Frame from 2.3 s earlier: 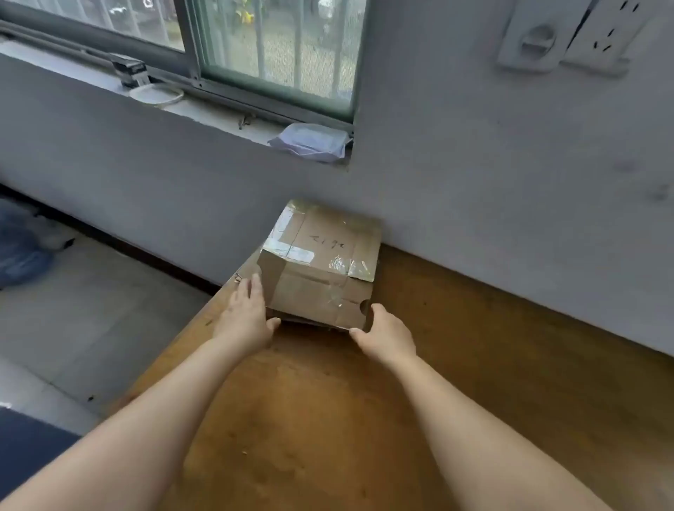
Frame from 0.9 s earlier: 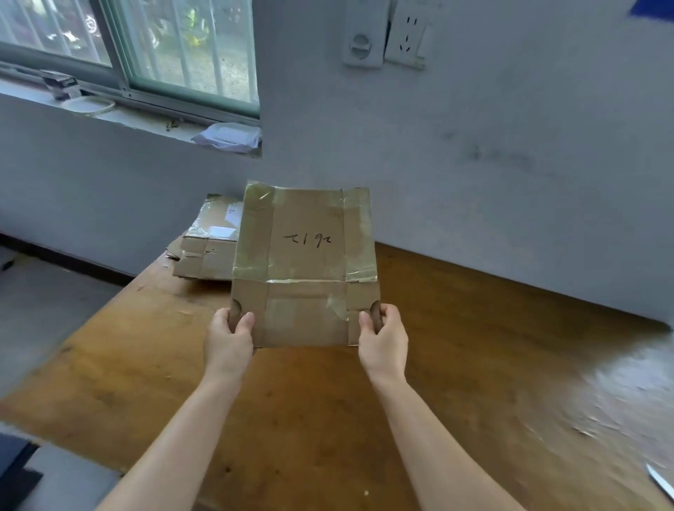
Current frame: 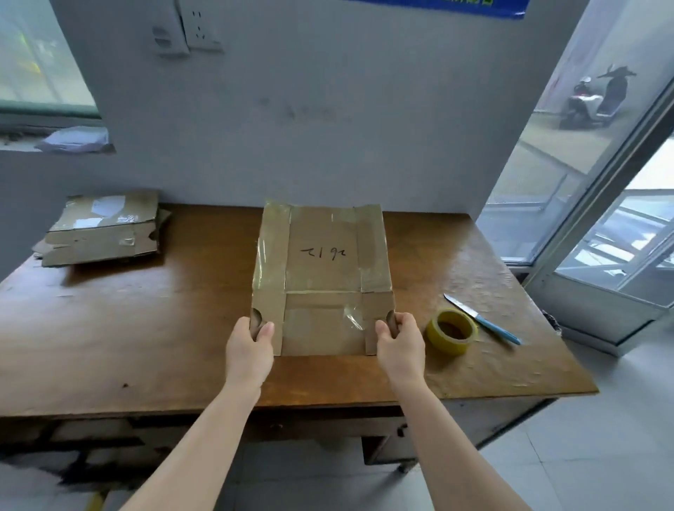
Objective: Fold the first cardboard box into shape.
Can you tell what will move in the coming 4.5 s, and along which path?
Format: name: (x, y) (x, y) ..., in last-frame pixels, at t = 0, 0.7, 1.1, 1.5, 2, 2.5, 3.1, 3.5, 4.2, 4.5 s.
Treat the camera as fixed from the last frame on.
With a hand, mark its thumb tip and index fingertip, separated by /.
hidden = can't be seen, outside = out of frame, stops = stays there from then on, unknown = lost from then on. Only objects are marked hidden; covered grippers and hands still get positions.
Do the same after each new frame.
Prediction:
brown cardboard box marked 2612: (322, 279) (434, 273) (443, 249) (420, 253) (413, 250) (404, 253) (392, 263) (388, 267) (391, 267) (398, 264)
left hand: (264, 323)/(267, 327) (383, 308)/(365, 307) (401, 281)/(376, 279) (423, 228)/(396, 237) (381, 237)/(382, 254) (349, 248)/(360, 261) (348, 245)/(339, 244) (363, 279)/(354, 264) (365, 278)/(361, 268) (397, 263)/(379, 283)
right hand: (380, 320)/(386, 317) (490, 291)/(488, 294) (474, 249)/(472, 252) (430, 244)/(437, 251) (424, 237)/(425, 232) (423, 246)/(440, 204) (415, 236)/(410, 232) (415, 247)/(401, 237) (422, 276)/(405, 265) (414, 265)/(401, 240)

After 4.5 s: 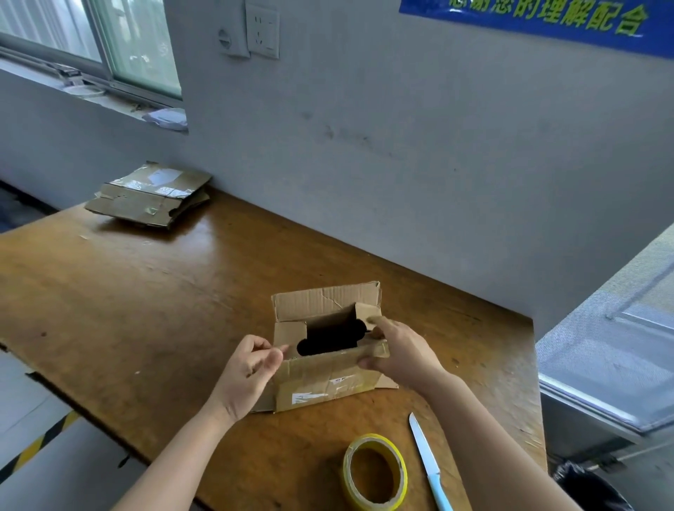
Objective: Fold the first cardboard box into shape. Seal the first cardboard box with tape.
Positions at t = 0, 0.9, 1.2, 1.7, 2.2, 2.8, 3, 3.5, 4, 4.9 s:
brown cardboard box marked 2612: (326, 348) (327, 351) (327, 354) (330, 362) (330, 363) (329, 359) (327, 370) stops
yellow tape roll: (374, 472) (374, 472) (374, 472) (374, 472) (370, 477) (336, 401) (327, 349) (323, 335) (319, 329) (327, 330)
left hand: (284, 349)/(289, 359) (289, 354)/(272, 296) (293, 353)/(294, 291) (288, 349)/(297, 333) (284, 346)/(294, 332) (284, 346)/(293, 332) (278, 349)/(294, 345) (296, 318)/(296, 318) (266, 313)/(271, 325) (273, 330)/(293, 338)
right hand: (359, 358)/(364, 318) (372, 346)/(382, 282) (367, 344)/(374, 295) (367, 341)/(364, 335) (338, 493)/(365, 470) (344, 399)/(336, 400) (333, 337)/(324, 345) (303, 315)/(302, 323) (306, 314)/(321, 327) (326, 321)/(338, 311)

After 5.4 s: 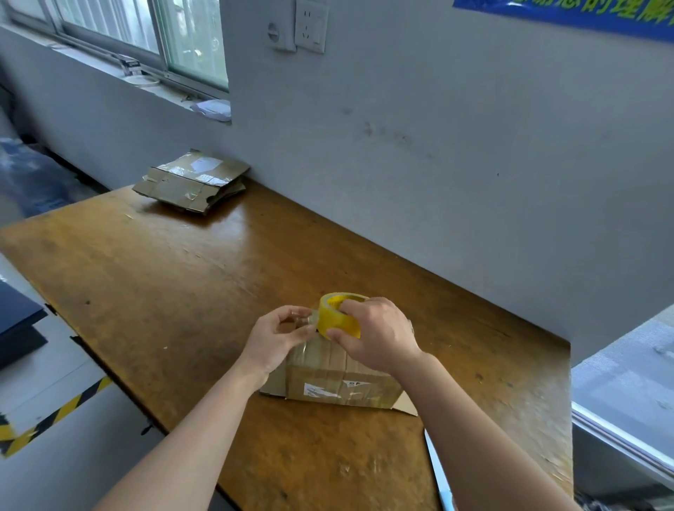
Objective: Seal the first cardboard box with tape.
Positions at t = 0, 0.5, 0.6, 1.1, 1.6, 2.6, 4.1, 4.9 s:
yellow tape roll: (345, 319) (344, 321) (344, 322) (342, 321) (347, 316) (347, 325) (329, 327) (331, 327)
left hand: (315, 319)/(316, 317) (302, 314)/(309, 325) (303, 320)/(307, 333) (295, 316)/(307, 326) (312, 330)/(312, 307) (315, 322)/(308, 319) (288, 330)/(289, 335) (289, 328)/(297, 342)
right hand: (325, 327)/(336, 314) (324, 325)/(332, 315) (323, 332)/(335, 329) (315, 304)/(329, 309) (321, 294)/(332, 298) (320, 307)/(332, 314) (303, 315)/(330, 328) (303, 311)/(327, 325)

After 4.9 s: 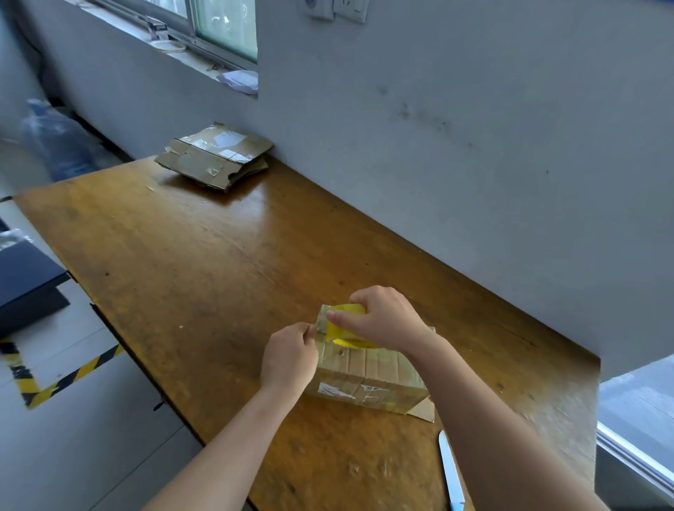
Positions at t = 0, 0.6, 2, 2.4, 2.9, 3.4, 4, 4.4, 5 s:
brown cardboard box marked 2612: (365, 366) (373, 369) (377, 362) (379, 363) (380, 364) (376, 364) (321, 340) (302, 321) (303, 316)
yellow tape roll: (354, 327) (362, 329) (473, 371) (472, 373) (462, 381) (461, 389) (374, 396) (336, 382) (334, 400)
left hand: (307, 321)/(315, 336) (314, 312)/(322, 310) (315, 313)/(314, 310) (320, 327)/(343, 304) (330, 325)/(348, 309) (406, 342)/(369, 300) (340, 317)/(325, 285) (325, 312)/(308, 277) (327, 316)/(311, 285)
right hand: (325, 307)/(349, 322) (342, 315)/(371, 330) (440, 329)/(458, 343) (439, 332)/(457, 350) (435, 342)/(441, 351) (429, 341)/(430, 323) (366, 361)/(376, 331) (337, 357)/(330, 371) (324, 345)/(337, 370)

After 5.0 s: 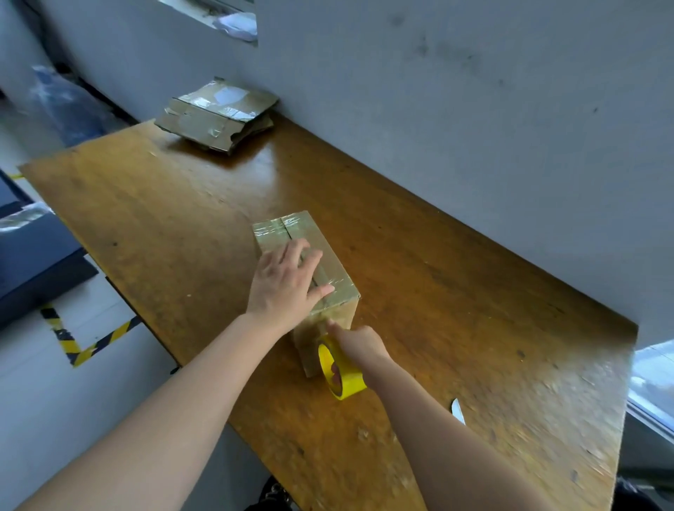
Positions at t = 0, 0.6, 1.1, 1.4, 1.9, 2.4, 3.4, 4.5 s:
yellow tape roll: (341, 368) (329, 353) (326, 350) (328, 349) (327, 348) (321, 358) (315, 372) (305, 372)
knife with light blue handle: (458, 413) (458, 413) (458, 413) (454, 423) (448, 441) (398, 364) (360, 311) (382, 362)
left hand: (331, 284)/(315, 252) (318, 305)/(314, 265) (323, 327)/(307, 315) (324, 326)/(307, 311) (324, 327)/(310, 309) (317, 326)/(312, 317) (314, 334)/(307, 332) (311, 336)/(306, 335)
right hand: (330, 313)/(345, 338) (328, 332)/(333, 329) (357, 364)/(365, 354) (419, 422)/(423, 404) (454, 467)/(455, 446) (394, 361)/(390, 355) (346, 315)/(347, 324) (382, 357)/(374, 356)

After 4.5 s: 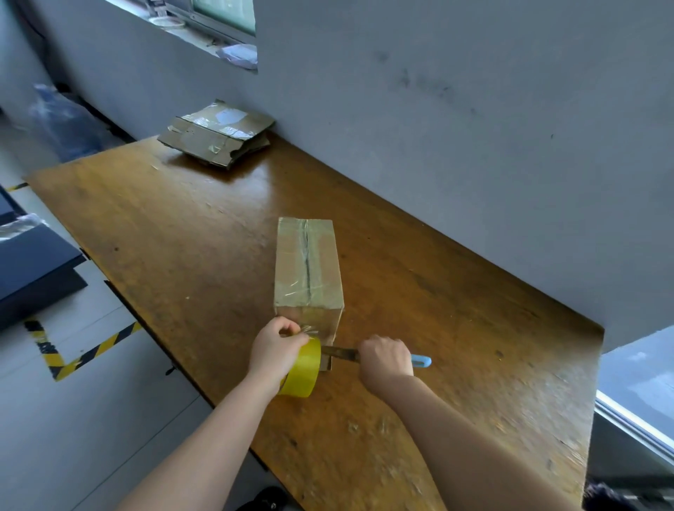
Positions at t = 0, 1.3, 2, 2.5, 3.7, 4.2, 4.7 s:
yellow tape roll: (299, 367) (286, 362) (284, 324) (292, 271) (309, 275) stops
left hand: (305, 333)/(300, 331) (281, 321)/(287, 327) (277, 275)/(268, 254) (259, 248)/(258, 259) (265, 294)/(269, 297) (273, 304)/(266, 312) (268, 277)/(278, 286)
right hand: (371, 353)/(364, 354) (316, 326)/(308, 286) (279, 277)/(279, 282) (267, 249)/(289, 243) (279, 254)/(301, 256) (279, 256)/(299, 257) (273, 255)/(296, 253)

